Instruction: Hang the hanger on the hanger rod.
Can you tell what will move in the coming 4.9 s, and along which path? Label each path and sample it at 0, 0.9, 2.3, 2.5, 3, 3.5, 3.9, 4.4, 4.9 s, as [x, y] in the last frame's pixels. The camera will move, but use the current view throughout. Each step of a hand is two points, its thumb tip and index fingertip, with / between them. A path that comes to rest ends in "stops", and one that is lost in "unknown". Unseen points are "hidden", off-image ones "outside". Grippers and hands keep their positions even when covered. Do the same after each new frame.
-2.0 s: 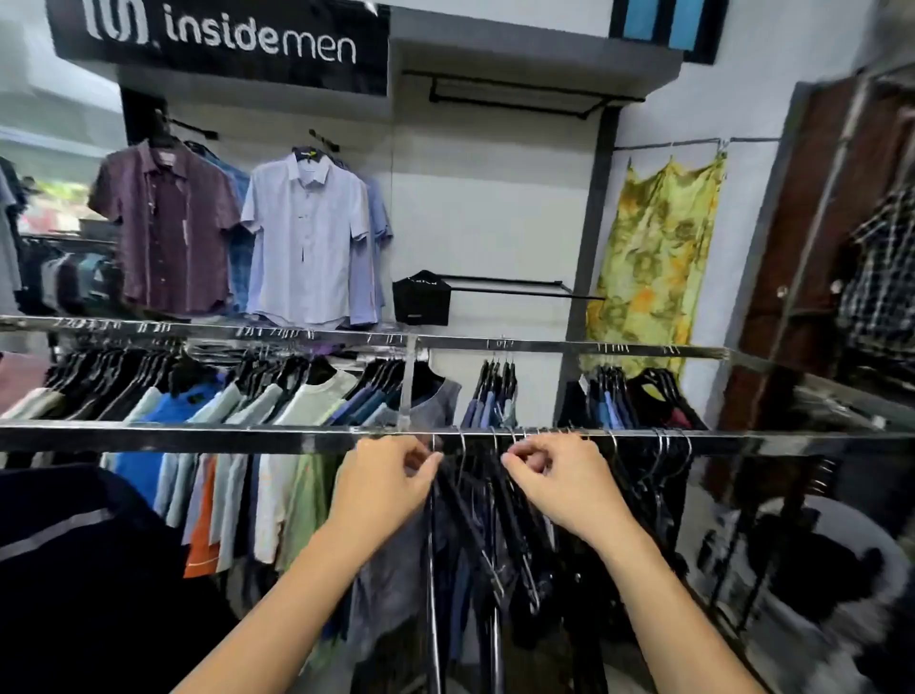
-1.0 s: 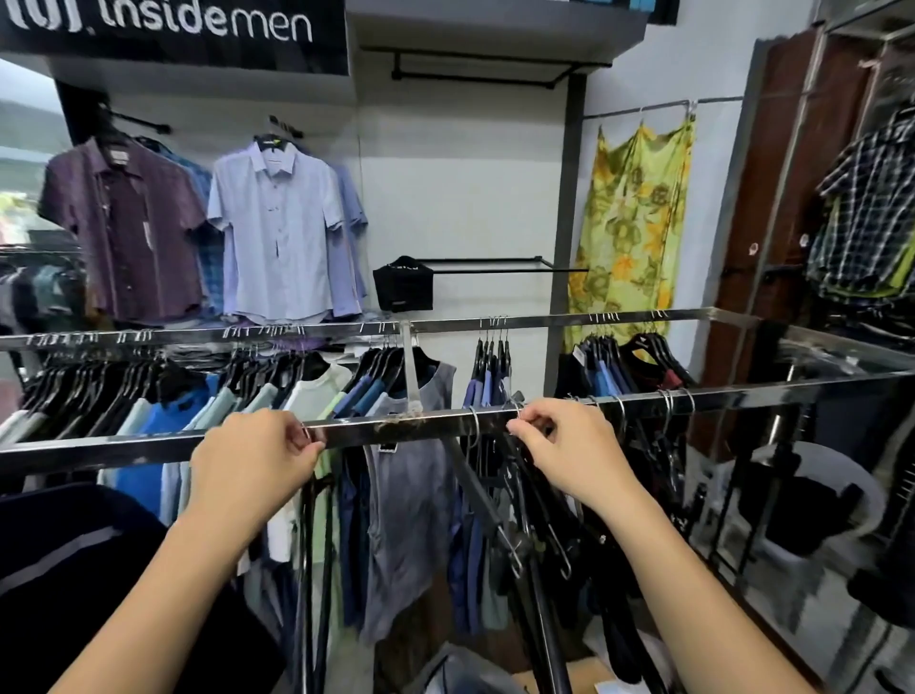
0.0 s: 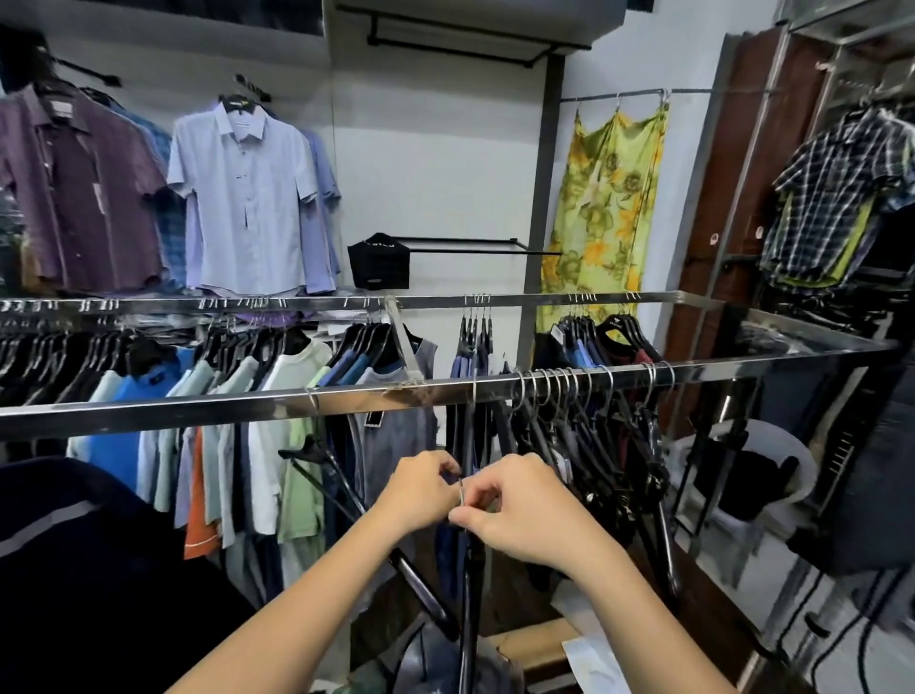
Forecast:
black Aristino hanger: [350, 508] [251, 534] [383, 491] [313, 481] stops
black plastic hanger: [470, 601] [382, 522] hidden hidden hidden hidden hidden hidden hidden
black clip hanger: [448, 494] [308, 487] [481, 465] [478, 461] [479, 459] [503, 464] stops
black clip hanger: hidden hidden [528, 455] [528, 455] [559, 465] [596, 446] [579, 450] [681, 447] [681, 447]
black clip hanger: hidden hidden hidden hidden hidden [563, 456] [553, 454] [555, 457] [485, 472]
black clip hanger: hidden hidden hidden hidden hidden hidden hidden [578, 456] [557, 462]
left hand: [459, 485]/[458, 481] [318, 403]/[305, 365] [467, 435]/[482, 387] [445, 427]/[461, 385] [438, 409]/[446, 381] [546, 393]/[517, 362] [502, 391]/[483, 372] [560, 402]/[537, 367] [493, 413]/[480, 381]
right hand: [450, 512]/[475, 527] [362, 388]/[374, 405] [553, 394]/[543, 360] [546, 383]/[547, 379] [523, 425]/[530, 424] [550, 379]/[542, 360] [556, 391]/[546, 366] [546, 398]/[528, 361] [542, 394]/[535, 370]

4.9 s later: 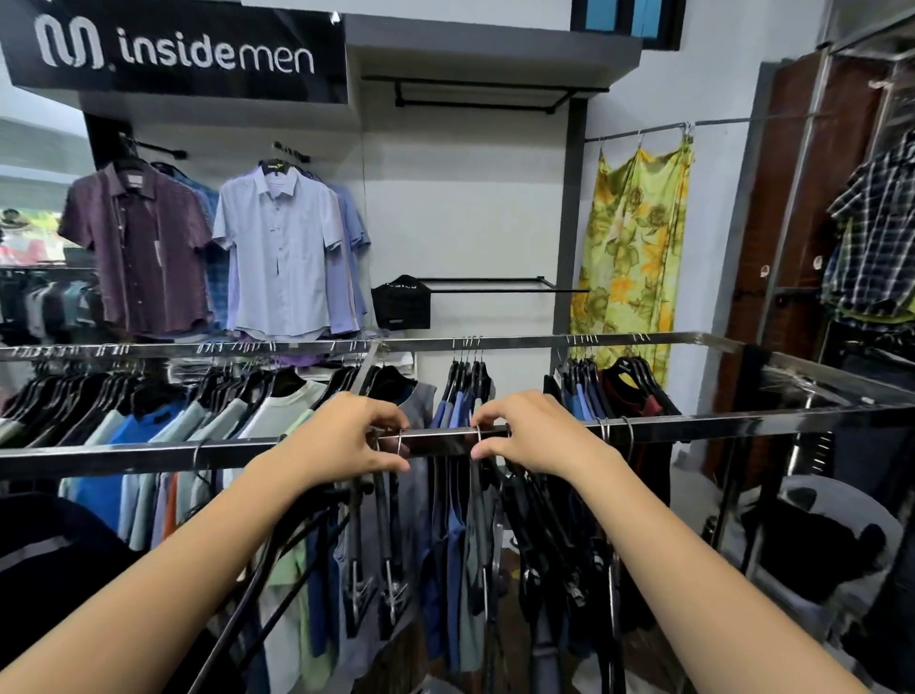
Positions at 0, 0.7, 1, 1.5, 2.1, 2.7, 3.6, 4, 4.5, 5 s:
black clip hanger: [397, 537] [402, 573] hidden hidden hidden hidden hidden hidden hidden hidden
black clip hanger: [483, 529] [452, 543] [444, 537] [442, 546] [419, 554] [430, 557] hidden hidden hidden hidden
black hanger with white label: hidden [441, 590] [425, 591] [469, 593] [495, 579] [498, 555] [442, 609] outside outside outside
thick dark gray suit hanger: [540, 601] [540, 601] [540, 601] [540, 601] [540, 601] [536, 589] [507, 625] outside outside outside
left hand: [409, 471]/[404, 435] [466, 493]/[452, 490] [445, 505]/[455, 509] [451, 517]/[460, 515] [464, 475]/[464, 474] [498, 438]/[491, 459] [452, 455]/[438, 478] [335, 543]/[315, 574] [83, 642]/[68, 671] [73, 571]/[56, 602]
right hand: [466, 452]/[468, 423] [474, 474]/[491, 484] [463, 527]/[463, 510] [472, 514]/[479, 513] [513, 485]/[512, 480] [512, 448]/[519, 459] [489, 480]/[510, 504] [339, 587]/[365, 612] outside [81, 578]/[84, 608]

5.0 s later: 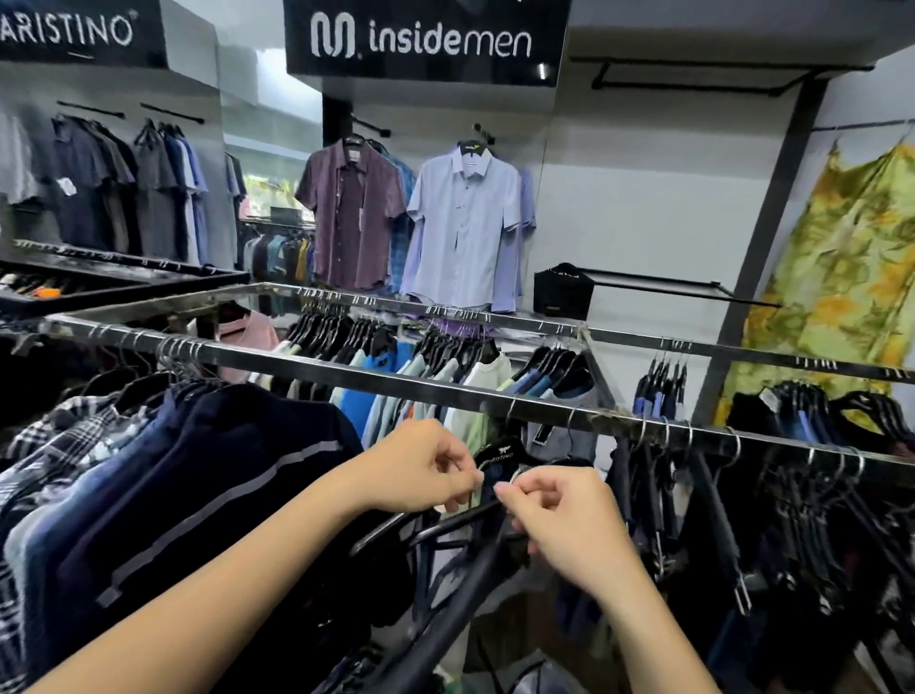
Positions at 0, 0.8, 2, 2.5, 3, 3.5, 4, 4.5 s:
black hanger with white label: [450, 580] [535, 525] [484, 503] [510, 497] [504, 509] [519, 497] hidden hidden
thick dark gray suit hanger: [479, 587] [598, 567] [545, 518] [612, 523] [588, 512] [562, 502] [572, 483] [572, 483]
left hand: [481, 475]/[471, 495] [565, 418]/[561, 437] [523, 386]/[514, 410] [544, 394]/[536, 421] [527, 400]/[517, 423] [544, 402]/[529, 426] [635, 412]/[615, 419] outside/[893, 480]
right hand: [495, 482]/[503, 506] [633, 476]/[641, 501] [556, 413]/[559, 434] [577, 401]/[583, 424] [590, 389]/[597, 412] [561, 408]/[567, 427] [697, 428]/[702, 456] outside

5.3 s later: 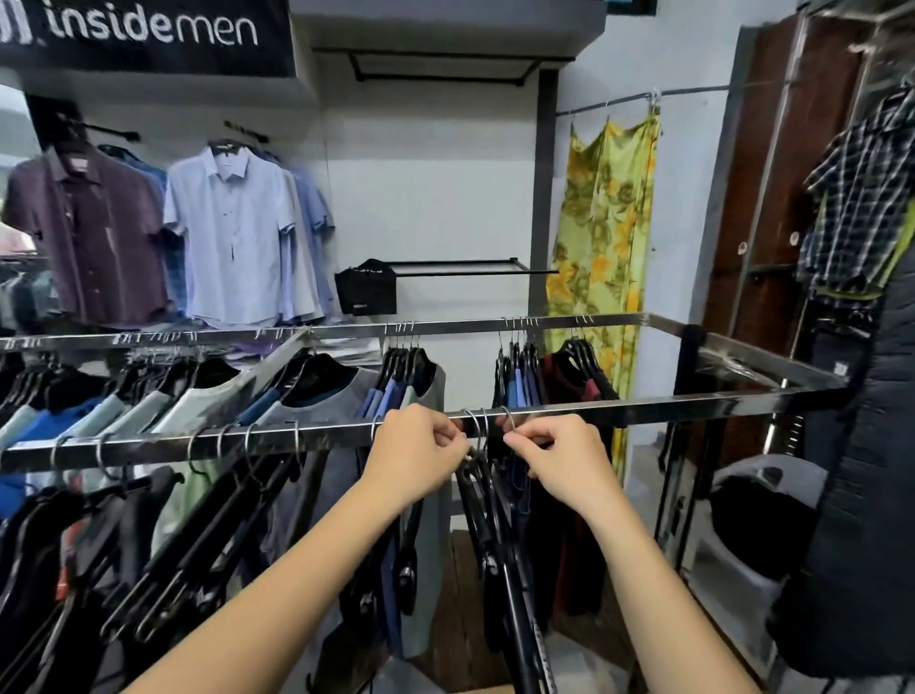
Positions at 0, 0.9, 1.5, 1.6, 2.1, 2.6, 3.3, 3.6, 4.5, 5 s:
glossy black suit hanger: [500, 565] [500, 565] [513, 553] [515, 556] [428, 558] [42, 587] outside outside outside outside
black hanger with white label: [522, 558] [528, 564] [544, 547] [539, 542] [485, 563] [78, 665] outside outside outside outside
left hand: [461, 433]/[460, 450] [418, 430]/[411, 451] [504, 423]/[497, 447] [504, 419]/[496, 442] [451, 415]/[436, 445] [153, 368]/[150, 401] outside outside outside outside
right hand: [505, 436]/[505, 443] [511, 435]/[512, 446] [515, 431]/[520, 444] [521, 426]/[525, 439] [477, 426]/[485, 445] [183, 423]/[203, 448] outside outside outside outside

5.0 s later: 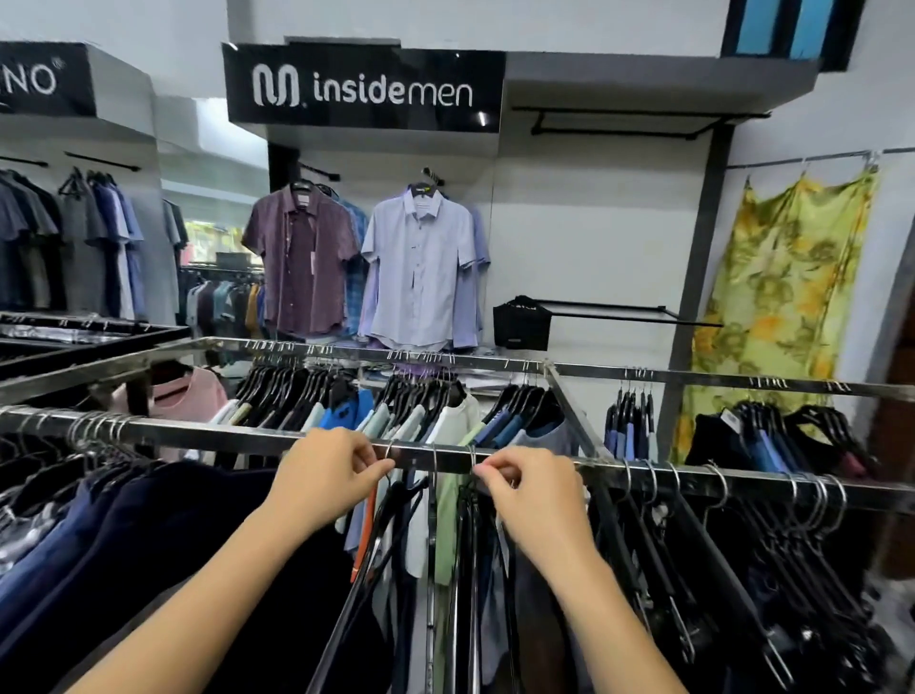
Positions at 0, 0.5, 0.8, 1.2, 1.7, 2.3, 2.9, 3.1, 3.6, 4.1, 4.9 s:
glossy black suit hanger: [365, 565] [383, 569] [342, 569] [367, 537] stops
black hanger with white label: [432, 572] [432, 572] [432, 572] [406, 563] hidden hidden hidden [396, 546] stops
left hand: [393, 459]/[367, 472] [416, 471]/[419, 424] [372, 470]/[381, 441] [427, 470]/[425, 454] [473, 465]/[477, 436] [488, 468]/[485, 426] [580, 490]/[564, 446] [660, 502]/[647, 447] [719, 513]/[685, 456] [813, 518]/[797, 470] [833, 523]/[812, 472]
right hand: [480, 463]/[478, 469] [462, 466]/[457, 435] [469, 467]/[468, 430] [476, 473]/[475, 433] [474, 513]/[490, 431] [508, 516]/[551, 432] [621, 510]/[625, 450] [697, 508]/[720, 449] [754, 523]/[747, 457] [860, 529]/[846, 473] [868, 532]/[835, 469]

